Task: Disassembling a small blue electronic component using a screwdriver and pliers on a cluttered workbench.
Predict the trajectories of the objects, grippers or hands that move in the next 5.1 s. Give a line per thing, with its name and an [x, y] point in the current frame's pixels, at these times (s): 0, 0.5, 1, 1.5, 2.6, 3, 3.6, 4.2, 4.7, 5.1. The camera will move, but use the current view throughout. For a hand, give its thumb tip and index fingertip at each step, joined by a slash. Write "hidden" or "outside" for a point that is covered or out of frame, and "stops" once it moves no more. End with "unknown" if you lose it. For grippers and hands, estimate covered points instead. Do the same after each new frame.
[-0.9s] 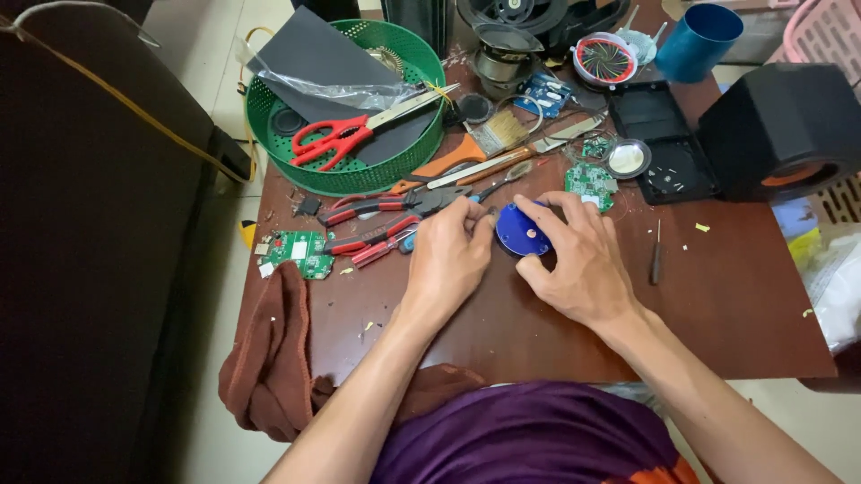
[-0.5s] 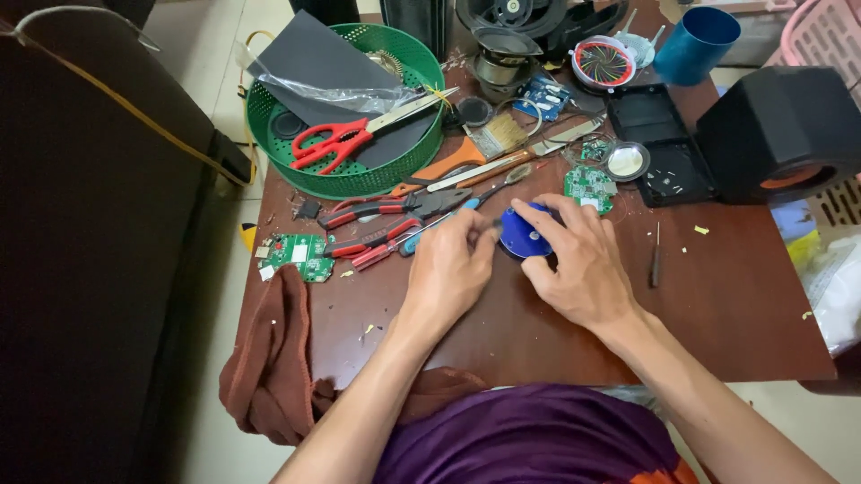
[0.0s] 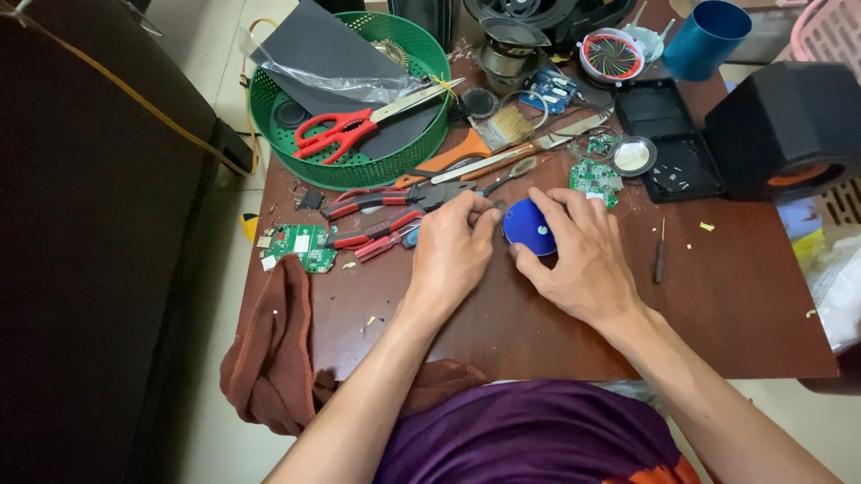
left hand: [493, 214]/[492, 215] [496, 221]/[496, 222] [494, 224]/[492, 224] [495, 220]/[494, 221] [495, 215]/[493, 217] [497, 224]/[495, 223] [495, 216]/[494, 218] [496, 224]/[492, 224] [500, 231]/[496, 231] [498, 222]/[496, 224]

